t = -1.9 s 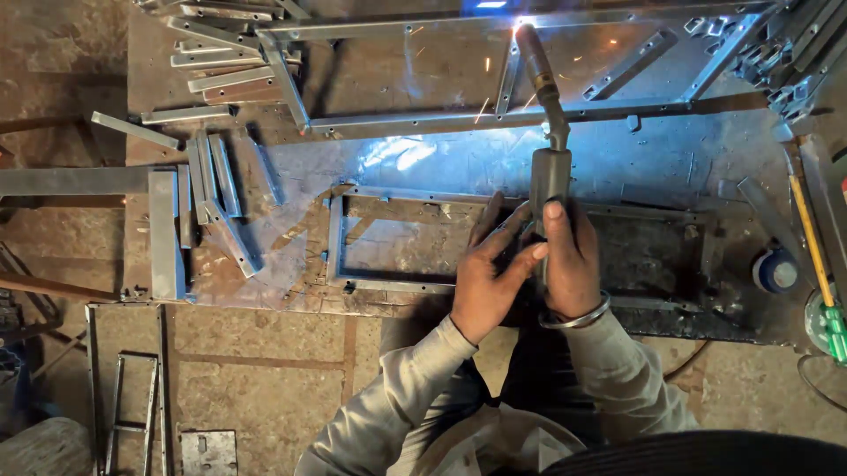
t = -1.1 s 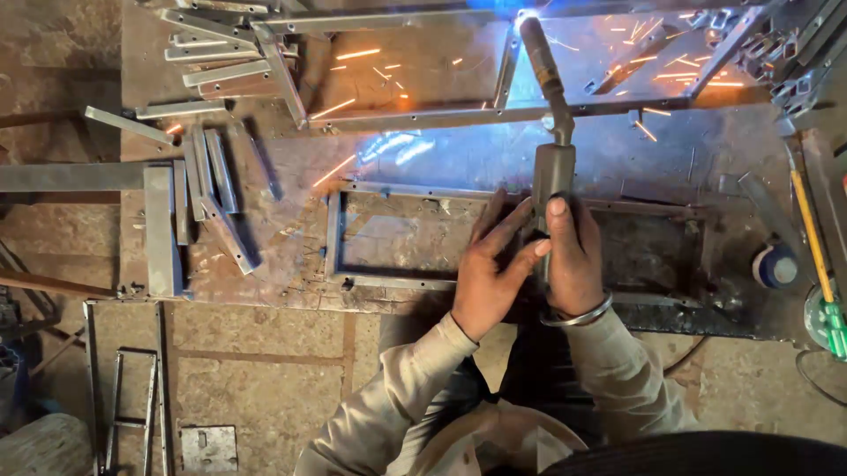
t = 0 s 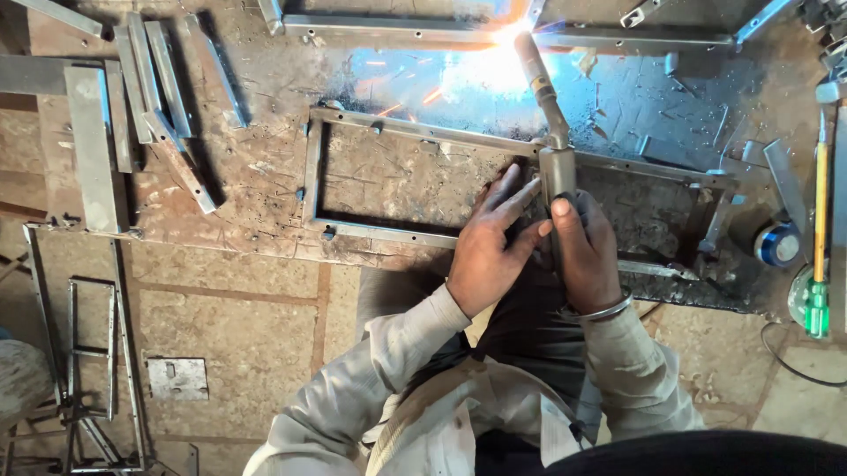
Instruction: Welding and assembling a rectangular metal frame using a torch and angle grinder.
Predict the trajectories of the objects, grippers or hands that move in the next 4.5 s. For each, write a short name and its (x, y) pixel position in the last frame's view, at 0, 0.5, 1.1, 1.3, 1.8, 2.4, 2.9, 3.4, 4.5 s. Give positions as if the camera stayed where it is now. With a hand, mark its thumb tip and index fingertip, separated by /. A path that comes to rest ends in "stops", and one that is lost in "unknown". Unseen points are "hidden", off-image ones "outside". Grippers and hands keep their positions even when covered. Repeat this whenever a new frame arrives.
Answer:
welding torch: (557, 161) (555, 160) (557, 161) (556, 161) (556, 162) (554, 161) (641, 224) (654, 348) (685, 327)
left hand: (548, 228)/(538, 175) (545, 225)/(534, 176) (545, 227)/(535, 179) (545, 227)/(535, 178) (545, 229)/(534, 180) (545, 228)/(533, 179) (541, 235)/(530, 190) (519, 226)/(513, 185) (413, 149)/(394, 96)
right hand: (562, 201)/(547, 196) (560, 202)/(546, 202) (561, 200)/(544, 206) (560, 201)/(543, 206) (561, 203)/(547, 207) (560, 203)/(544, 208) (643, 266)/(624, 259) (646, 362)/(622, 352) (704, 257)/(700, 258)

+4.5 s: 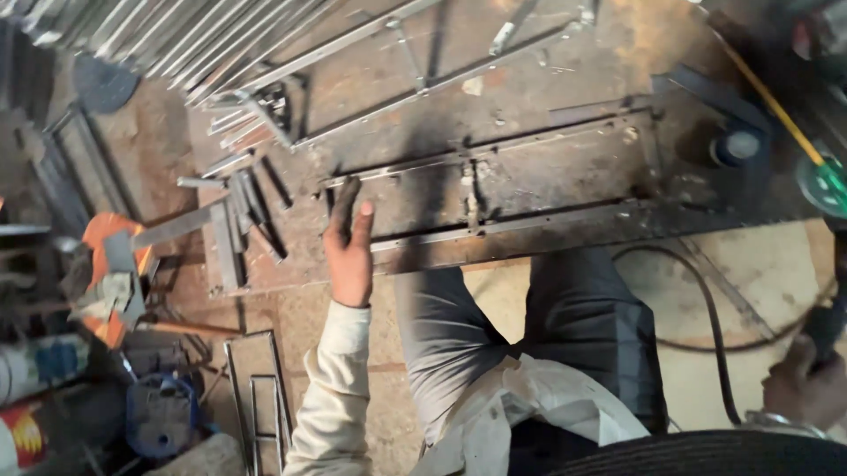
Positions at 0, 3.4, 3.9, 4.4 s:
welded rectangular metal frame: (410, 56) hidden hidden outside

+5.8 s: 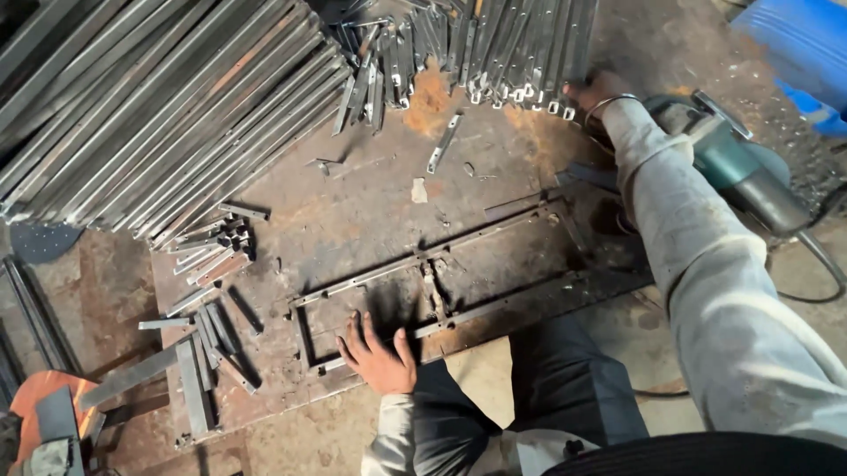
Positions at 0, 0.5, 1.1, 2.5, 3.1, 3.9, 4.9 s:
long drilled metal tube: hidden (602, 39) (568, 136) (473, 274) (478, 293) (474, 313) (474, 322)
long drilled metal tube: hidden (613, 39) (567, 135) (460, 284) (457, 277) stops
left hand: (398, 329)/(366, 314) (402, 334)/(371, 317) (385, 346)/(355, 331) (369, 374)/(375, 363) (325, 407)/(333, 395) (338, 395)/(335, 382) (323, 377)/(329, 381)
right hand: (569, 87)/(590, 87) (591, 98)/(589, 95) (544, 227)/(555, 237) (556, 276)/(580, 256) (555, 284)/(570, 263) (561, 293)/(577, 279) (528, 311)/(531, 291)

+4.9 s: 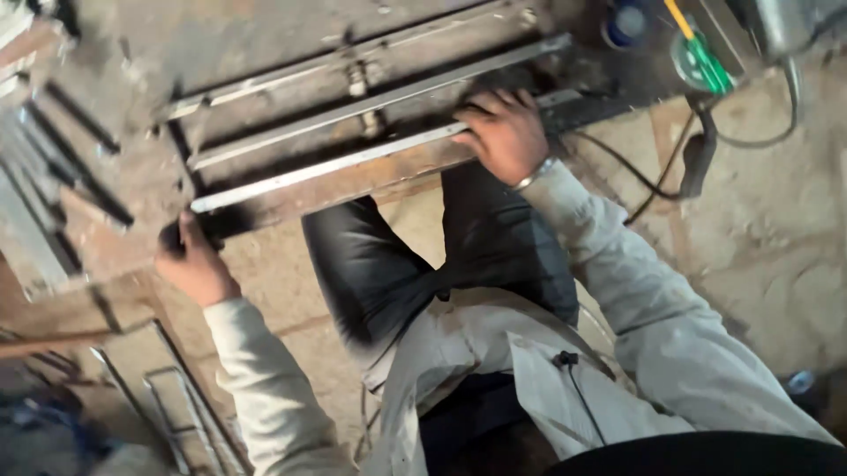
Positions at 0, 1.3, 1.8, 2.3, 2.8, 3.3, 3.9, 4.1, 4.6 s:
long drilled metal tube: (386, 148) (401, 123) (383, 148) stops
long drilled metal tube: (381, 100) (381, 82) (362, 65) (368, 101) (339, 34) (349, 50) (353, 47) (352, 47) (358, 29)
left hand: (186, 213)/(198, 218) (173, 199)/(176, 204) (329, 190)/(271, 158) (290, 155)/(262, 136) (128, 110)/(132, 119) (133, 122)/(122, 128) (135, 110)/(131, 108) (133, 108)/(119, 100) (136, 109)/(129, 113)
right hand: (455, 137)/(460, 112) (441, 80)/(450, 62) (359, 121)/(363, 115) (475, 87)/(483, 63) (379, 42)/(376, 13) (377, 50)/(373, 28) (403, 35)/(400, 39) (401, 35)/(399, 39) (379, 42)/(399, 29)

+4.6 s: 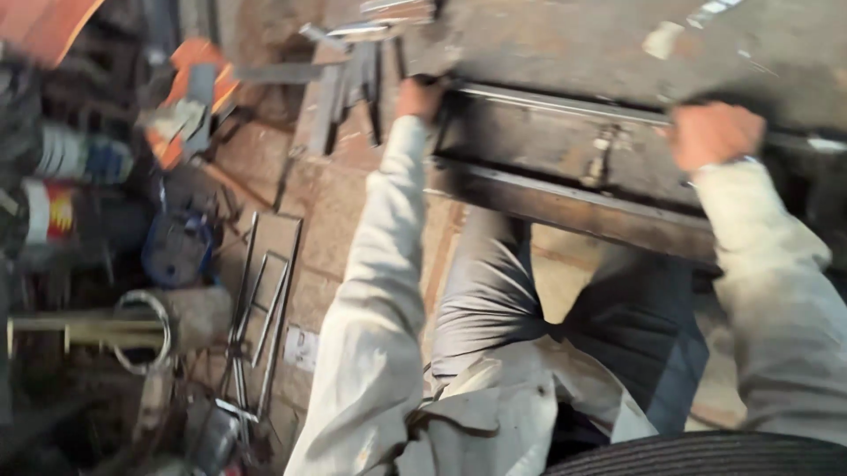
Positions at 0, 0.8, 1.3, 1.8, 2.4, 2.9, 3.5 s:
short mitred metal tube: hidden hidden hidden hidden (645, 147) (608, 225) (594, 213)
short mitred metal tube: hidden hidden hidden hidden (690, 121) (646, 241) (623, 250)
left hand: (444, 79)/(435, 79) (481, 132)/(462, 110) (512, 153)/(483, 121) (520, 156)/(490, 127) (549, 177)/(536, 166) (611, 227)/(622, 229) (619, 243)/(620, 226)
right hand: (659, 132)/(683, 133) (826, 163)/outside outside outside (659, 170)/(657, 146) (654, 262)/(633, 250) (648, 274)/(611, 268)

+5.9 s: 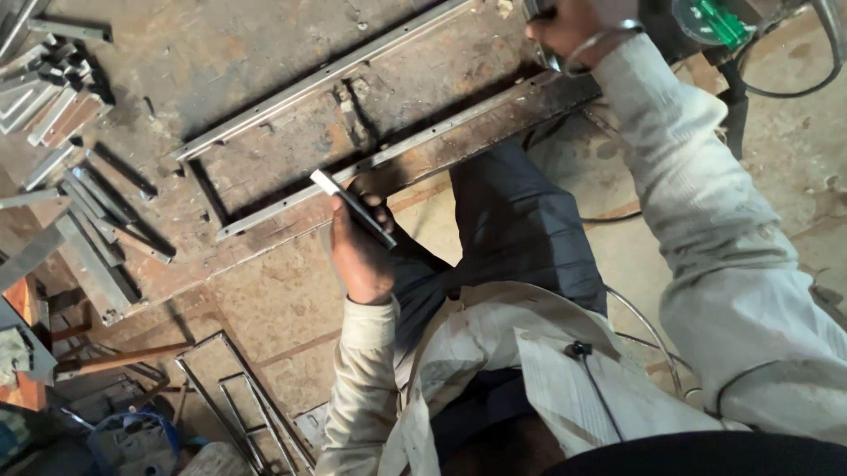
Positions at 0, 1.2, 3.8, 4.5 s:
long drilled metal tube: (397, 149) (397, 149) (321, 172) (377, 155)
short mitred metal tube: (353, 208) (291, 205) (216, 187) (236, 176)
left hand: (335, 204)/(359, 188) (295, 202)/(300, 201) (224, 199)/(218, 203) (244, 199)/(242, 205)

